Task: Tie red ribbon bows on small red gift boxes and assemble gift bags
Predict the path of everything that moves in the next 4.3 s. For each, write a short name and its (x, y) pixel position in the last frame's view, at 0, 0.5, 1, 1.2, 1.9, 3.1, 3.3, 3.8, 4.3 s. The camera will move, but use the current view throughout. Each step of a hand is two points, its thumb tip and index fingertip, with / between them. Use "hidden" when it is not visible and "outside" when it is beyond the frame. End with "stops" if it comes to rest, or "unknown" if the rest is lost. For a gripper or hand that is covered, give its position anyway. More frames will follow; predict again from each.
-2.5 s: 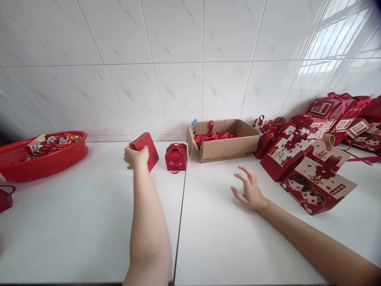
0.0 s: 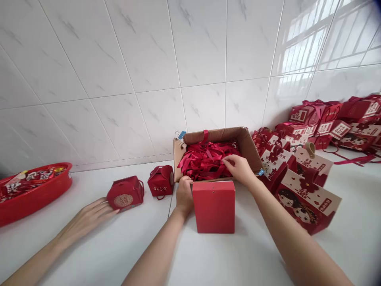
red handle strap with gold stud: hidden hidden hidden hidden hidden (252, 164) (260, 188) (248, 206) (238, 195)
right hand: (224, 162)/(221, 164) (217, 163)/(221, 173) (236, 158)/(233, 157) (224, 156)/(226, 156) (230, 154)/(229, 155) (262, 143)/(256, 139) (273, 156)/(255, 147) (260, 183)/(257, 176) (242, 185)/(248, 183)

